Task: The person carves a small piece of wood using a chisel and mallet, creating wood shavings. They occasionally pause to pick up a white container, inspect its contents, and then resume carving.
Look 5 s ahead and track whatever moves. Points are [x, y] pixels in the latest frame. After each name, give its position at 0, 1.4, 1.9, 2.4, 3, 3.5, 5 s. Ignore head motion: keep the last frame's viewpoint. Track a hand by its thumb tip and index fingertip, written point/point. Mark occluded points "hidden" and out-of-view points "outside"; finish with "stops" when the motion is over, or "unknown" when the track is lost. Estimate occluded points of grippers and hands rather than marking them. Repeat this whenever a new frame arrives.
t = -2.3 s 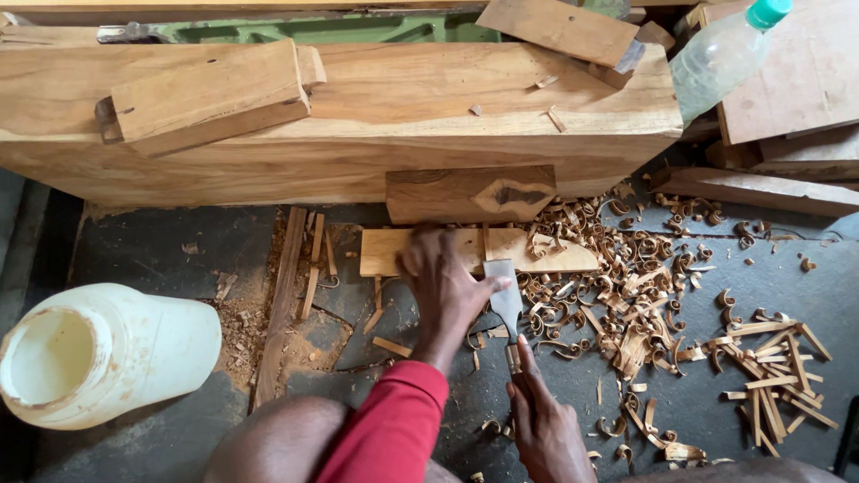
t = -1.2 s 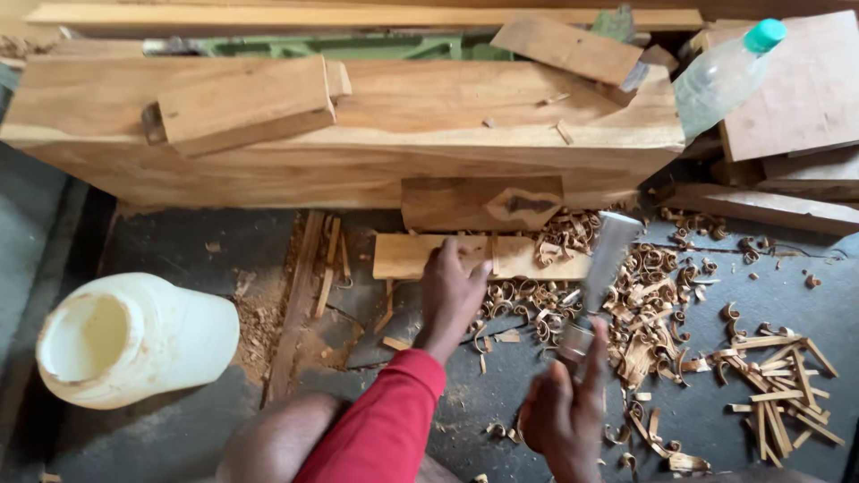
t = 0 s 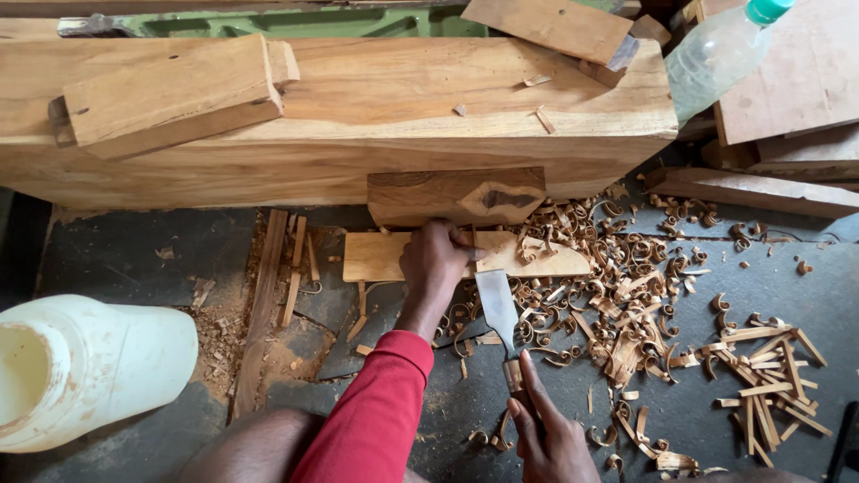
wide chisel with wooden handle: [511, 360] [575, 340] [554, 349] [521, 352] [506, 362] [500, 341] [529, 353]
left hand: [484, 251]/[462, 251] [466, 257]/[454, 260] [486, 249]/[470, 243] [477, 249]/[465, 250] [486, 261]/[459, 255] [492, 286]/[461, 275] [480, 243]/[467, 246]
right hand: [513, 403]/[528, 354] [554, 369]/[586, 325] [548, 389]/[570, 344] [519, 398]/[535, 347] [506, 400]/[521, 349] [495, 382]/[513, 328] [526, 391]/[543, 343]

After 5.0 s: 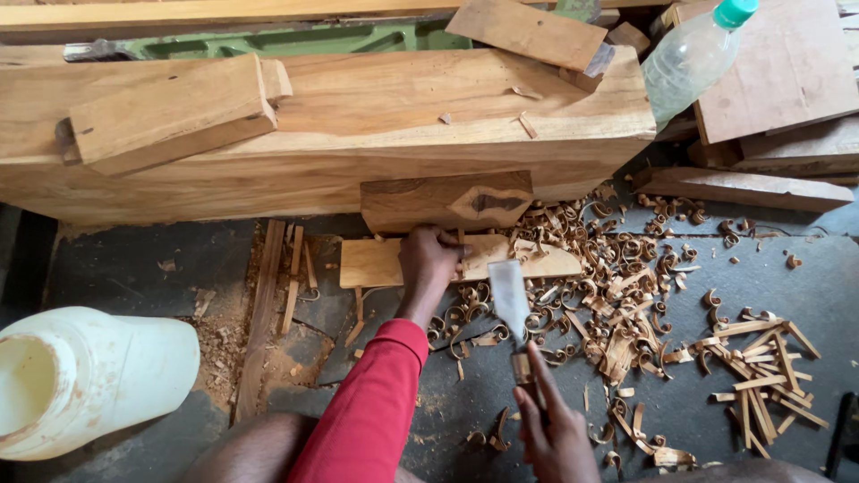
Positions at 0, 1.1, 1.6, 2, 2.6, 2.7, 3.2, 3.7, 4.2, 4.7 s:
wide chisel with wooden handle: [521, 353] [476, 313] [527, 332] [504, 354] [494, 352] [492, 349] [480, 308] [521, 317] [512, 353] [496, 353]
left hand: [470, 246]/[458, 250] [467, 261]/[439, 260] [459, 254]/[440, 251] [460, 247]/[452, 245] [476, 255]/[451, 245] [481, 275]/[446, 242] [483, 258]/[449, 255] [461, 238]/[439, 236] [466, 245]/[459, 244] [474, 271]/[443, 245]
right hand: [519, 390]/[534, 342] [472, 340]/[489, 296] [522, 362]/[543, 315] [499, 387]/[517, 339] [490, 385]/[505, 335] [490, 384]/[504, 333] [479, 335]/[494, 296] [511, 344]/[531, 303] [509, 387]/[526, 340] [494, 386]/[507, 338]

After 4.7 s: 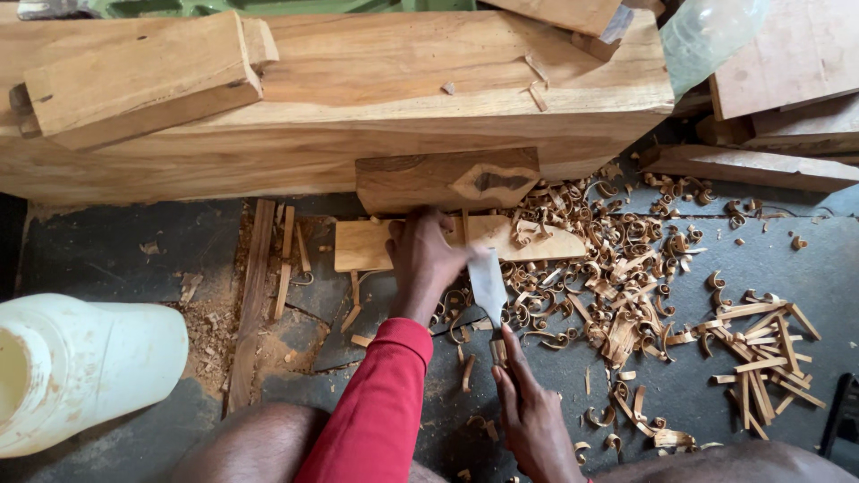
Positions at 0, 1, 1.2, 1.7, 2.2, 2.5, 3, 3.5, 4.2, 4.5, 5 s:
wide chisel with wooden handle: [499, 339] [508, 297] [523, 305] [525, 315] stops
white plastic jar: [77, 372] [77, 372] [77, 372] [77, 372] [77, 372] [77, 372] [80, 343] [176, 203] [88, 205] [103, 211] [113, 203]
small carved wooden peg: [466, 229] [461, 221] [460, 219] [548, 237] [626, 348] [622, 378] hidden hidden hidden hidden hidden
left hand: [477, 256]/[445, 229] [468, 239]/[443, 225] [473, 234]/[444, 211] [557, 247]/[551, 232] [628, 347]/[628, 327] [635, 365]/[635, 344] [106, 384]/outside [252, 298]/[77, 309] [195, 239]/outside [181, 227]/outside [175, 204]/outside
right hand: [497, 373]/[510, 324] [499, 320]/[518, 279] [515, 340]/[538, 294] [593, 331]/[597, 292] [633, 403]/[680, 309] [600, 403]/[638, 319] [694, 351]/[732, 296] [681, 352]/[692, 319] [434, 385]/[410, 356] [273, 323]/[257, 287] [365, 267]/[359, 255]

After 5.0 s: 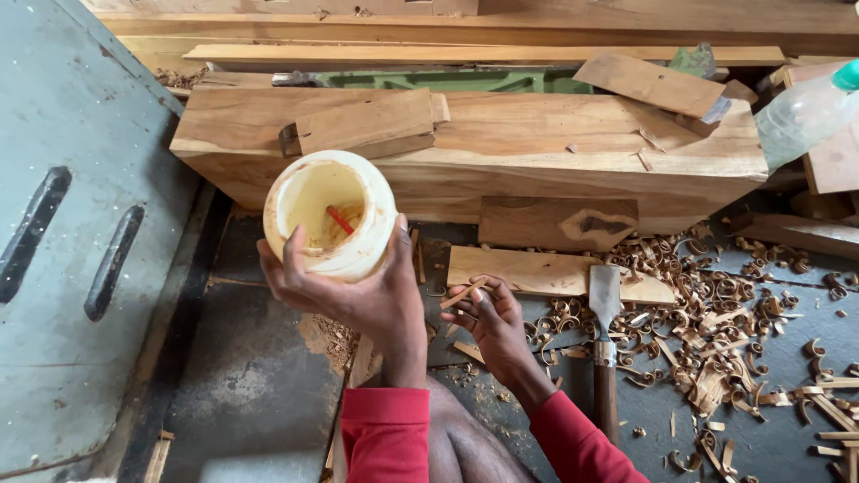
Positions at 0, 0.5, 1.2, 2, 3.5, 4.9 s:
white plastic jar: [331, 220] [337, 223] [500, 220] [542, 273] [583, 344] [600, 453]
left hand: [404, 219]/[298, 233] [409, 229]/[308, 235] [554, 309]/[473, 284] [612, 363]/[562, 311] [624, 445]/[658, 383] outside
right hand: [478, 292]/[473, 282] [484, 290]/[478, 273] [787, 421]/[773, 400] [563, 295]/[557, 270] [556, 367]/[548, 348] [574, 378]/[558, 356]

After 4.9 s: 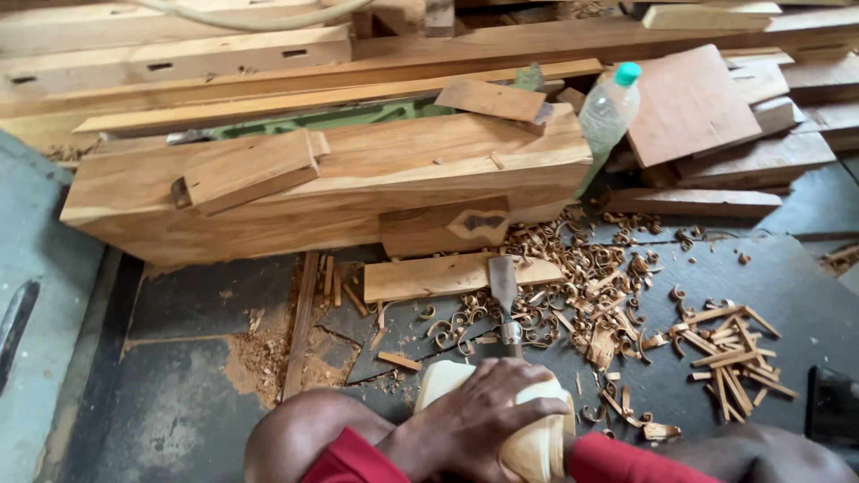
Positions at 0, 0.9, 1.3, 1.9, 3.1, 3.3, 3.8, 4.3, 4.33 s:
white plastic jar: [497, 419] [506, 418] [512, 405] [524, 374] [318, 264] [125, 328] [94, 400] [125, 398] [125, 398]
square wooden peg: hidden hidden hidden hidden [537, 381] [528, 383] [532, 370] [612, 320] [611, 319]
left hand: outside/[561, 408] [526, 436]/[569, 402] [532, 449]/[570, 388] [527, 448]/[546, 358] [357, 306]/[265, 252] [181, 332]/[37, 356] [144, 406]/outside [446, 272]/[404, 237] [472, 274]/[439, 242]
right hand: [462, 358]/[449, 342] [527, 409]/[508, 382] [530, 414]/[510, 383] [544, 421]/[520, 384] [556, 375]/[522, 355] [553, 361]/[513, 355] [543, 363]/[523, 340] [619, 331]/[614, 320] [619, 330]/[614, 318]

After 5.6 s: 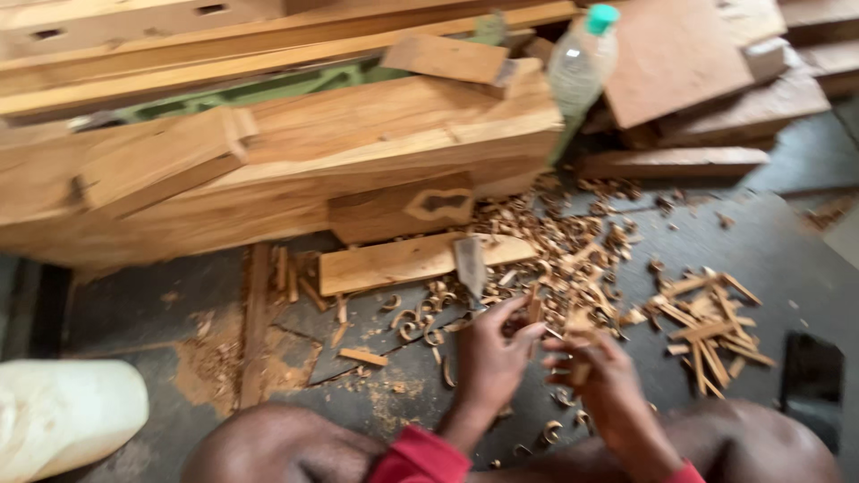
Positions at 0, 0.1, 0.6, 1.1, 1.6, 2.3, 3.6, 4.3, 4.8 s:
square wooden peg: [570, 365] [568, 365] [552, 363] [536, 367] [525, 353] [523, 348] [529, 342] [502, 336] [472, 304]
square wooden peg: hidden hidden [564, 374] [545, 371] [549, 366] [534, 376] [534, 392] [534, 392] hidden
left hand: [548, 329]/[542, 306] [621, 329]/[618, 304] [504, 345]/[493, 315] [525, 375]/[520, 345] [518, 367]/[519, 343] [528, 357]/[515, 342] [514, 349]/[513, 331] [507, 337]/[506, 325] [484, 322]/[483, 303]
right hand: [583, 340]/[564, 335] [564, 352]/[541, 354] [568, 341]/[535, 322] [545, 351]/[514, 321] [552, 349]/[522, 326] [533, 395]/[529, 367] [558, 355]/[563, 332] [560, 347]/[554, 322] [498, 386]/[512, 331]

